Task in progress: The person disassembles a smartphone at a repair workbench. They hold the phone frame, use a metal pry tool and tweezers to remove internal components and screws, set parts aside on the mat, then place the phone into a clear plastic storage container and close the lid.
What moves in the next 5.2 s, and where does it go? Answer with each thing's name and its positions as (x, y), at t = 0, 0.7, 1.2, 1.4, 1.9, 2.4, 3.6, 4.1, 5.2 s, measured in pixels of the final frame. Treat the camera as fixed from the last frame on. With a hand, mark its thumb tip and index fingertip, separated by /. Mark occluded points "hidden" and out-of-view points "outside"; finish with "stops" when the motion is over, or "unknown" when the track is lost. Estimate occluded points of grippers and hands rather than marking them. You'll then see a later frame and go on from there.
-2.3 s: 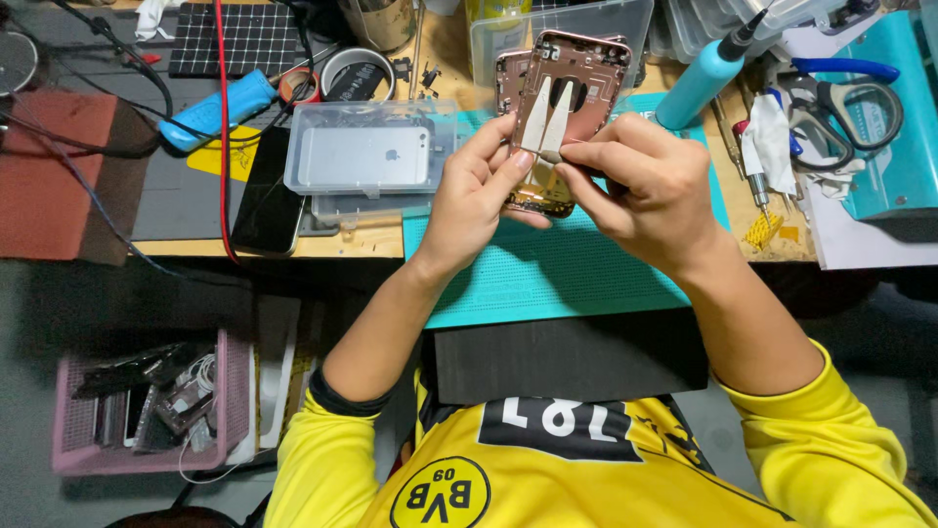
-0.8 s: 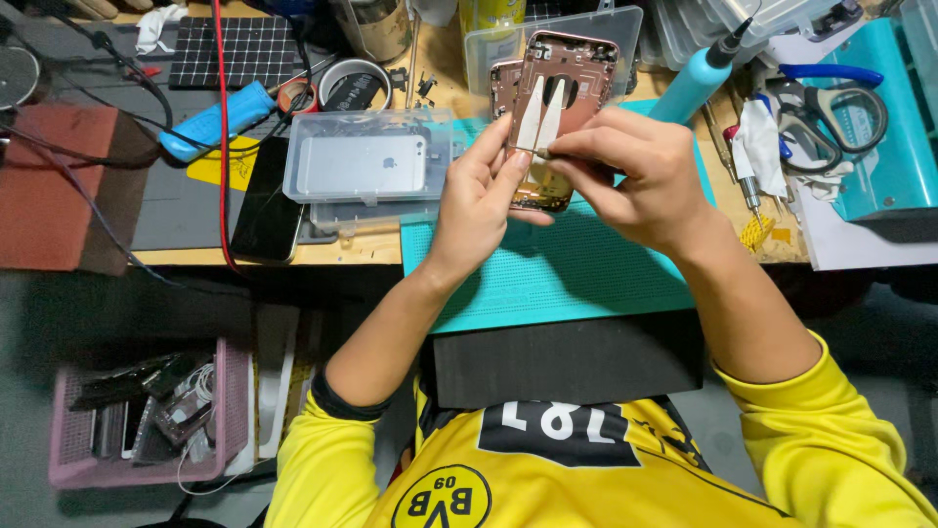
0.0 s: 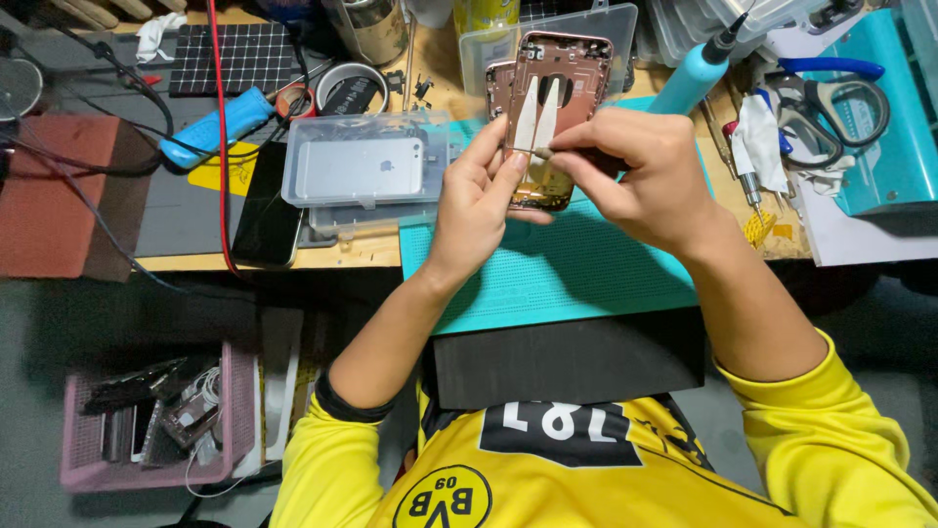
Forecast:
rose-gold phone frame with white adhesive strips: (553, 123) (544, 118) (489, 109) (480, 105) (479, 109) (538, 136) (489, 112) (514, 118) (521, 117)
brass precision screwdriver: (577, 158) (582, 155) (648, 122) (655, 115) (591, 98) (551, 171) (664, 97) (541, 179) (542, 171)
left hand: (521, 156)/(526, 110) (514, 152)/(520, 109) (471, 140)/(482, 108) (462, 137)/(471, 104) (460, 139)/(469, 105) (509, 162)/(520, 124) (451, 167)/(467, 100) (478, 159)/(491, 118) (481, 161)/(497, 120)
right hand: (557, 156)/(560, 144) (568, 159)/(572, 143) (623, 143)/(612, 94) (617, 120)/(613, 91) (583, 116)/(587, 122) (537, 167)/(522, 145) (658, 74)/(635, 94) (543, 188)/(545, 165) (544, 175)/(544, 160)

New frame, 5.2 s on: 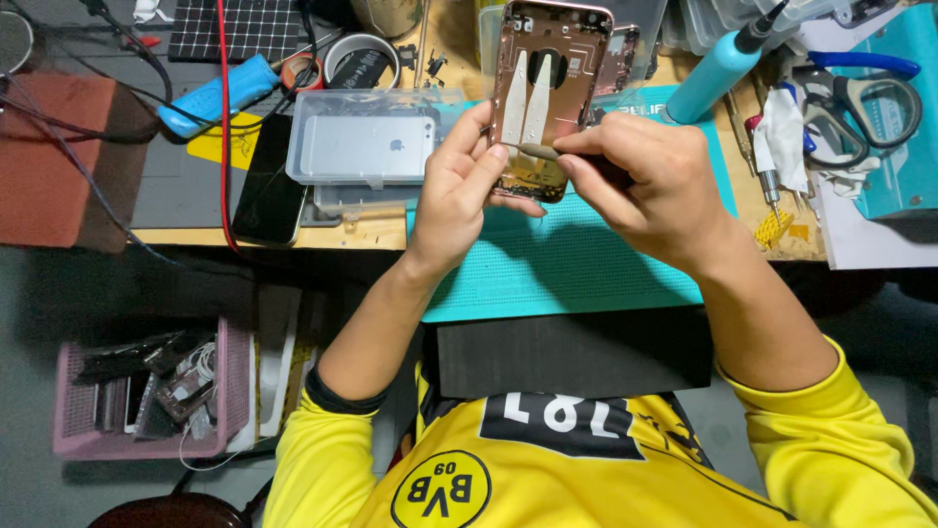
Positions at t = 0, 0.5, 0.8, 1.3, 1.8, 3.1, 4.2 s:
rose-gold phone frame with white adhesive strips: (544, 100) (565, 96) (583, 105) (587, 94) (599, 92) (583, 82) (494, 62)
brass precision screwdriver: (564, 158) (576, 152) (601, 156) (604, 146) (621, 142) (629, 135) (603, 95)
left hand: (499, 144)/(517, 102) (518, 145)/(526, 85) (541, 144)/(551, 89) (543, 137)/(553, 81) (558, 138)/(568, 81) (541, 129)/(555, 77) (442, 96)/(469, 50)
right hand: (566, 162)/(568, 147) (559, 155)/(568, 139) (578, 152)/(589, 142) (582, 146)/(583, 128) (599, 139)/(603, 125) (628, 144)/(613, 136) (590, 117)/(594, 116)

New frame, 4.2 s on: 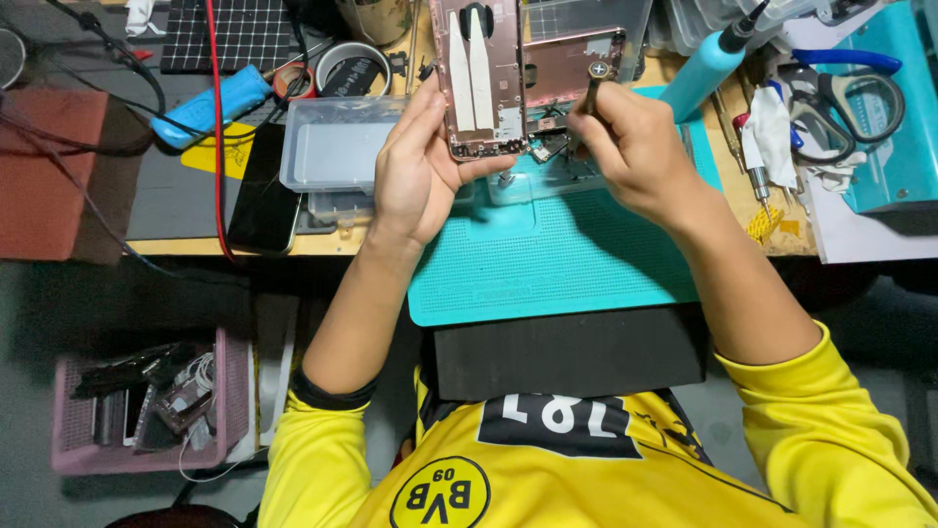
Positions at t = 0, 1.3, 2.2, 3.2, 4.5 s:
rose-gold phone frame with white adhesive strips: (482, 67) (546, 80) (552, 81) (566, 82) (553, 75)
brass precision screwdriver: (591, 97) (561, 159) (564, 161) (577, 158) (586, 157)
left hand: (432, 102)/(457, 56) (497, 138)/(510, 81) (500, 143)/(513, 85) (515, 146)/(528, 87) (514, 146)/(523, 91)
right hand: (578, 119)/(583, 118) (552, 163)/(549, 139) (548, 160)/(548, 140) (554, 158)/(558, 134) (569, 158)/(566, 141)

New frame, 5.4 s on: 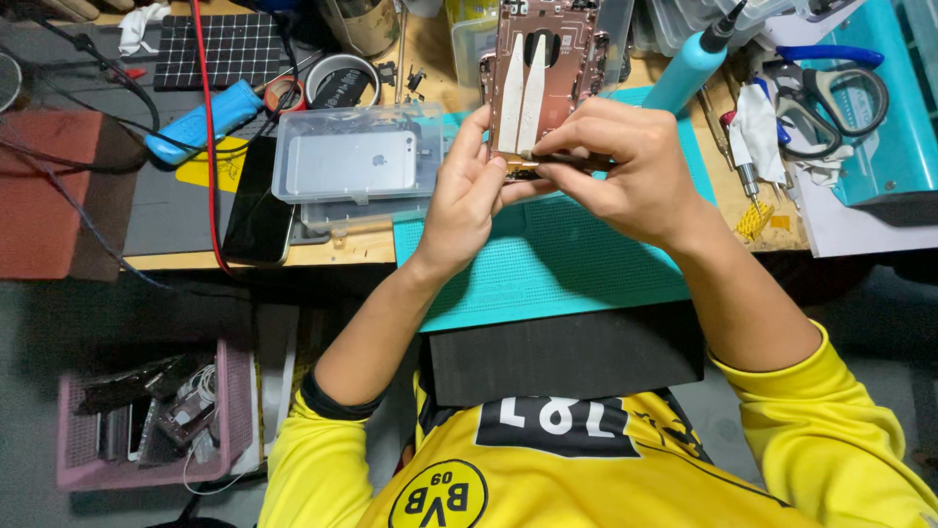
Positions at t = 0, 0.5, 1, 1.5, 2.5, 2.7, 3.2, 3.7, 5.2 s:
rose-gold phone frame with white adhesive strips: (541, 85) (552, 95) (546, 92) (545, 90) (487, 79) (463, 82) (483, 86) (491, 86) (507, 88)
brass precision screwdriver: (566, 160) (566, 161) (569, 160) (569, 161) (615, 121) (636, 127) (605, 114) (607, 96) (600, 140)
left hand: (504, 151)/(512, 100) (506, 158)/(520, 104) (506, 154)/(522, 103) (505, 153)/(519, 104) (472, 141)/(483, 92) (453, 140)/(462, 91) (464, 145)/(473, 96) (472, 147)/(479, 96) (479, 156)/(498, 100)
right hand: (546, 162)/(542, 142) (543, 157)/(551, 151) (541, 163)/(542, 147) (542, 168)/(545, 143) (600, 126)/(590, 118) (642, 120)/(612, 108) (603, 122)/(591, 115) (600, 107)/(597, 107) (592, 146)/(593, 135)

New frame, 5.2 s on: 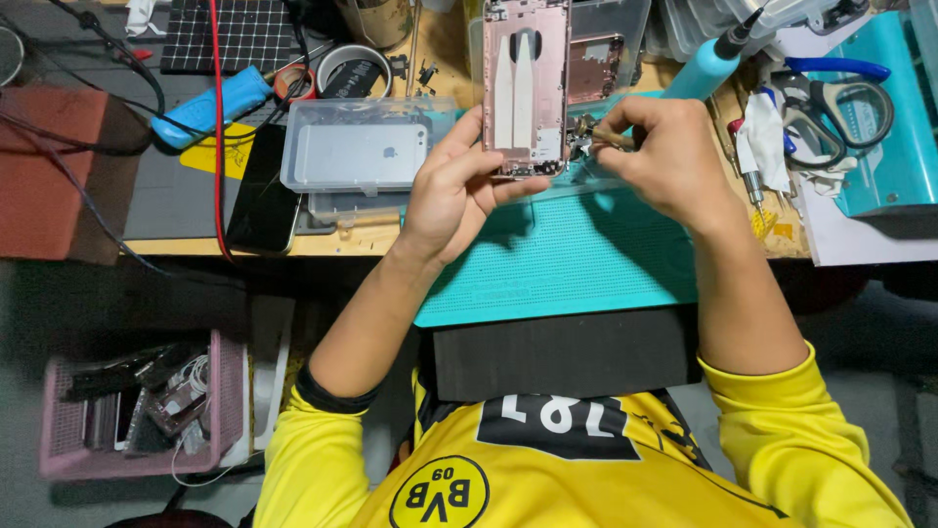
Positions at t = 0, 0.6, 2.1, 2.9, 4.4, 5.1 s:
rose-gold phone frame with white adhesive strips: (526, 84) (545, 104) (607, 132) (578, 120) (574, 152) (577, 154)
brass precision screwdriver: (616, 139) (659, 93) (676, 192) stops
curved metal tweezers: hidden hidden (687, 162) (666, 128) (650, 141) (645, 137)
left hand: (494, 151)/(516, 96) (495, 161)/(530, 102) (603, 162)/(607, 120) (558, 138)/(591, 101) (546, 178)/(602, 119) (542, 170)/(600, 116)
right hand: (606, 146)/(607, 135) (627, 88)/(616, 116) (687, 166)/(701, 156) (669, 119)/(670, 117) (645, 123)/(641, 115) (645, 129)/(638, 116)

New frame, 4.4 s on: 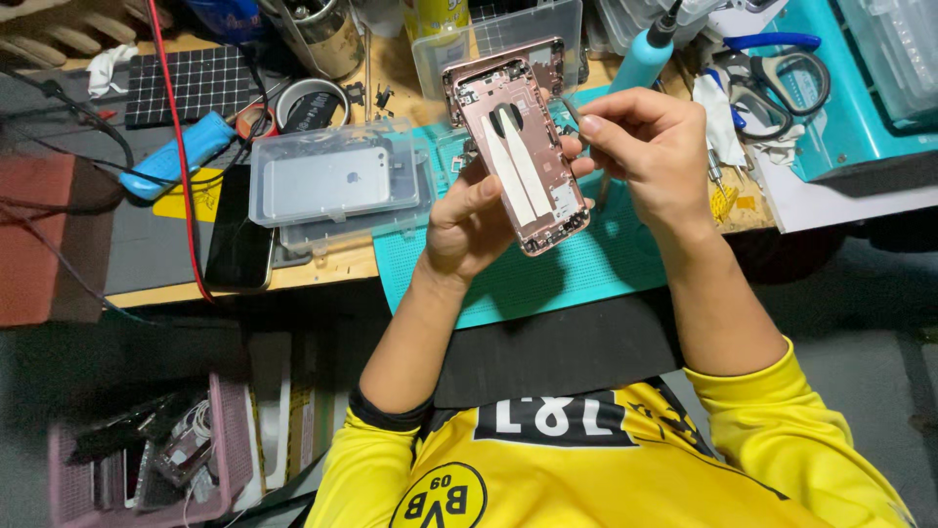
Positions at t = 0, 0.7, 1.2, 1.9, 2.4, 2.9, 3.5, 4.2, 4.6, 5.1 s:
rose-gold phone frame with white adhesive strips: (519, 155) (522, 157) (523, 157) (518, 151) (521, 152) (459, 125) (491, 143) (467, 141) (449, 145) (422, 145)
curved metal tweezers: (594, 135) (588, 132) (582, 138) (616, 120) (615, 118) (629, 115) (624, 81) (557, 120) (544, 140) (555, 120)
left hand: (493, 183)/(543, 120) (489, 177)/(541, 118) (493, 173)/(549, 126) (477, 155)/(542, 126) (474, 151)/(548, 133) (405, 119)/(477, 91) (431, 125)/(502, 114) (516, 178)/(445, 82) (495, 188)/(428, 83) (443, 148)/(447, 117)
right hand: (587, 119)/(583, 112) (588, 124)/(580, 113) (582, 125)/(576, 117) (599, 126)/(603, 103) (601, 122)/(603, 107) (611, 116)/(616, 104) (615, 77)/(609, 81) (559, 113)/(553, 128) (546, 142)/(541, 155) (553, 129)/(539, 119)

